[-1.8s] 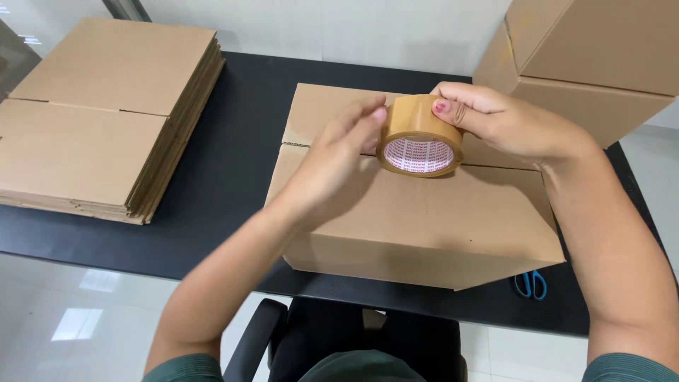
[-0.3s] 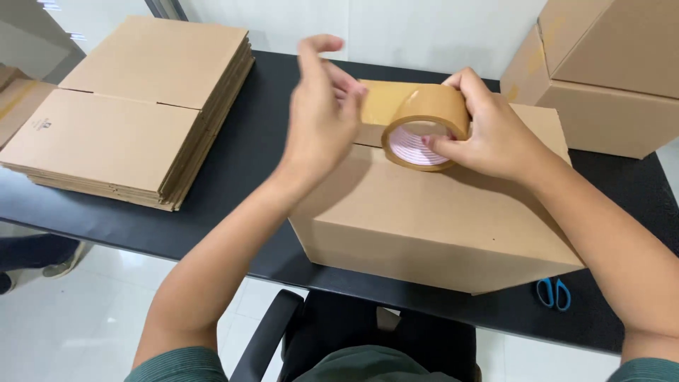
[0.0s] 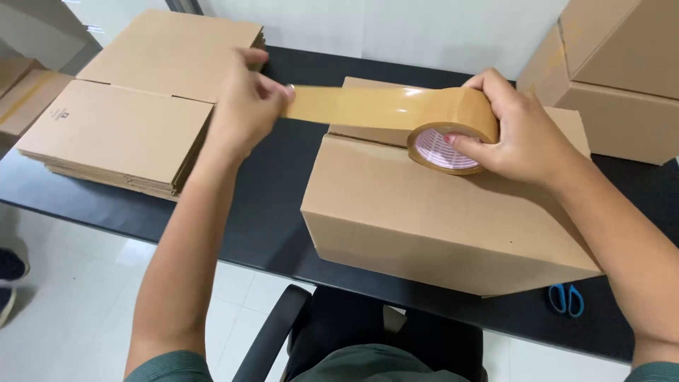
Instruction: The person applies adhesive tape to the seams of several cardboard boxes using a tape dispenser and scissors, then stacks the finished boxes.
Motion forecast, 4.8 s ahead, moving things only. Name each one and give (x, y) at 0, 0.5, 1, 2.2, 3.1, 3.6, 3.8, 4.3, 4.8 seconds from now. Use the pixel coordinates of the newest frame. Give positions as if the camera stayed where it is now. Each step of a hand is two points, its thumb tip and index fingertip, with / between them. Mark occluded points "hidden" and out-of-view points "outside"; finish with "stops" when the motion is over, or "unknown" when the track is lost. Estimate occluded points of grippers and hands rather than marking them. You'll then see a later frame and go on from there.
roll of brown packing tape: (452, 131) (432, 140) (427, 142) (428, 143) (487, 137) (666, 193) (646, 205) (625, 213) (605, 208)
left hand: (288, 80)/(264, 55) (289, 101)/(250, 71) (288, 116)/(250, 76) (305, 149)/(328, 118) (375, 181)/(375, 79) (366, 174)/(378, 83) (365, 173)/(381, 81) (364, 173)/(380, 81) (435, 181)/(384, 124)
right hand: (454, 143)/(466, 107) (419, 135)/(398, 111) (407, 138)/(392, 127) (409, 141)/(394, 130) (487, 145)/(475, 98) outside (651, 202)/(659, 175) (621, 205)/(630, 184) (611, 199)/(616, 182)

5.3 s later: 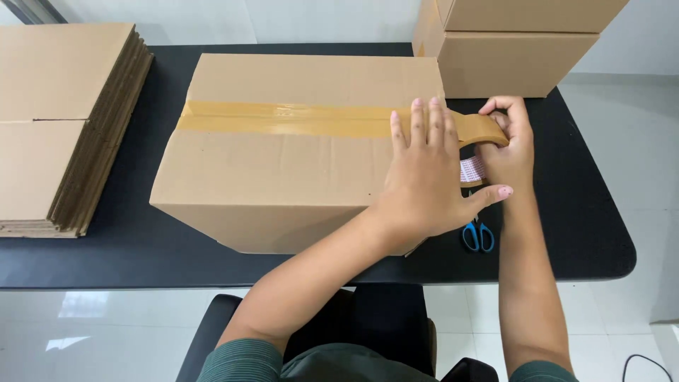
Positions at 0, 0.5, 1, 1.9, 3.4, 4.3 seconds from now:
roll of brown packing tape: (480, 146) (467, 158) (457, 165) (463, 177) (518, 176) (520, 183)
blue-handled scissors: (476, 228) (476, 228) (476, 228) (476, 228) (451, 246) (497, 210)
left hand: (510, 191)/(442, 109) (281, 120)/(223, 83) (246, 124)/(174, 104) (493, 162)/(454, 144) (526, 158)/(528, 158) (524, 162)/(524, 166)
right hand: (483, 137)/(481, 121) (470, 150)/(464, 134) (469, 173)/(459, 143) (472, 179)/(475, 165) (447, 274)/(452, 268) (509, 218)/(461, 220)

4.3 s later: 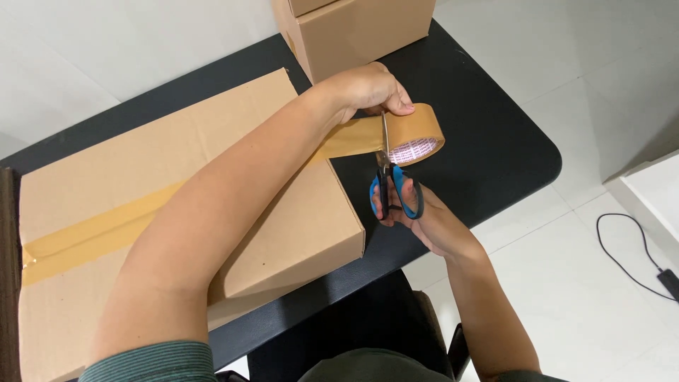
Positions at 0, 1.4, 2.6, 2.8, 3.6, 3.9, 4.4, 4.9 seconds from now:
roll of brown packing tape: (413, 134) hidden (373, 188) stops
brown cardboard box: (189, 223) (189, 223) (189, 223) (189, 223) (176, 214) (183, 214) (187, 205) (198, 198)
blue-handled scissors: (392, 178) (365, 184) (416, 194) stops
left hand: (410, 110)/(412, 114) (469, 132)/(462, 144) (390, 284)/(403, 261) (351, 311)/(364, 282) (93, 309)/(34, 311) (108, 308)/(45, 309) (97, 325)/(31, 322) outside/(59, 250)
right hand: (408, 180)/(374, 196) (373, 211)/(383, 216) (318, 136)/(301, 118) (324, 144)/(310, 128) (312, 156)/(323, 137) (328, 151)/(333, 144) (334, 152)/(296, 163) (341, 126)/(311, 111)

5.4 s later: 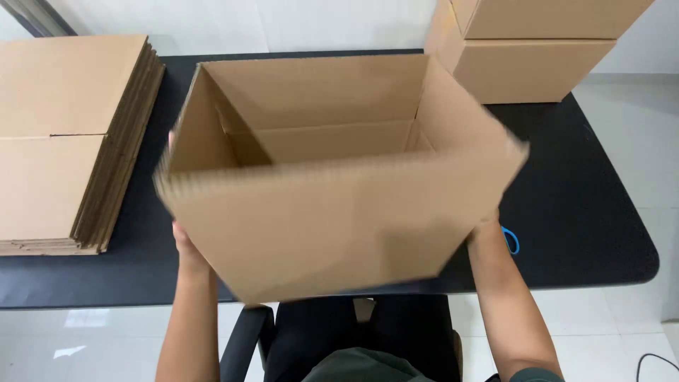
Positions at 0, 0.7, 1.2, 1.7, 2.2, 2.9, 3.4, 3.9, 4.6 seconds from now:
roll of brown packing tape: (478, 217) (478, 217) (478, 217) (478, 217) (475, 211) (461, 182) (357, 193) (344, 189) (342, 187)
brown cardboard box: (334, 175) (344, 194) (348, 190) (343, 205) (344, 200) (358, 219) (345, 207) stops
left hand: (173, 209)/(196, 137) (178, 282)/(274, 236) (257, 227)/(281, 201) (288, 224)/(279, 186) (299, 221)/(291, 190) (309, 238)/(299, 205) (324, 222)/(312, 191) (327, 214)/(317, 204) (329, 205)/(319, 203)
right hand: (502, 160)/(484, 141) (421, 216)/(405, 231) (473, 104)/(493, 67) (412, 206)/(392, 184) (491, 205)/(482, 196) (469, 212)/(473, 191) (350, 225)/(366, 219) (339, 224)/(355, 215) (342, 220)/(355, 212)

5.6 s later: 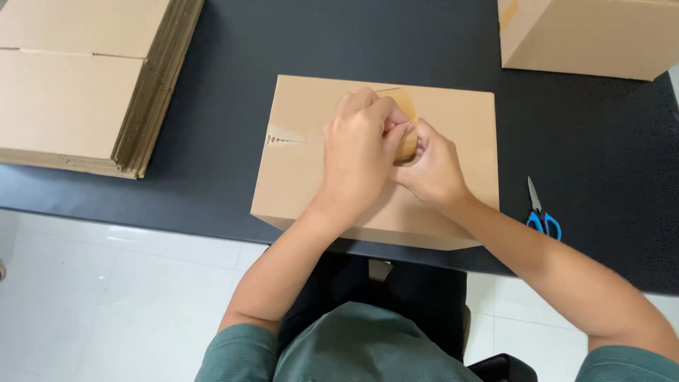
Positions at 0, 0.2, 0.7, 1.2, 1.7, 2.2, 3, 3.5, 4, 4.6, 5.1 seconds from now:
roll of brown packing tape: (401, 125) (412, 132) (374, 134) (362, 132) (362, 133) (360, 132) (355, 129) (393, 128) (565, 164) (517, 173) (513, 176)
left hand: (407, 126)/(394, 126) (410, 121)/(399, 122) (244, 100)/(236, 104) (228, 121)/(224, 124) (238, 130)/(232, 131) (272, 139)/(274, 151) (223, 140)/(229, 108) (299, 197)/(302, 89) (291, 193)/(312, 83) (286, 197)/(290, 108) (496, 199)/(465, 139)
right hand: (375, 176)/(388, 142) (382, 163)/(408, 140) (399, 152)/(397, 106) (379, 147)/(388, 98) (384, 151)/(392, 102) (383, 150)/(387, 103) (376, 148)/(383, 93) (419, 146)/(402, 90) (592, 171)/(566, 128) (528, 182)/(511, 148) (514, 178)/(516, 150)

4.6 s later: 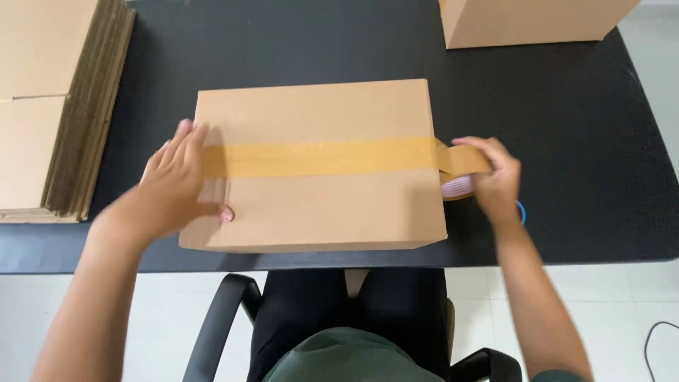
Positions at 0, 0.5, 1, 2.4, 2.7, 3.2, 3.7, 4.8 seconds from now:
roll of brown packing tape: (464, 171) (461, 174) (462, 170) (505, 164) (508, 163) (509, 163) (504, 163) (573, 205)
blue-handled scissors: (519, 212) (519, 212) (519, 212) (474, 237) (481, 215) (487, 199) (481, 204) hidden
left hand: (230, 232)/(218, 138) (438, 206)/(396, 147) (504, 217)/(455, 187) (522, 136)/(518, 143) (519, 129)/(502, 127) (521, 136)/(514, 138) (522, 136)/(512, 139) (574, 197)/(565, 193)
right hand: (479, 177)/(456, 145) (466, 175)/(463, 146) (453, 178)/(481, 154) (482, 245)/(455, 251) (495, 214)/(459, 232) (501, 196)/(466, 222) (482, 208)/(472, 225) (515, 228)/(521, 227)

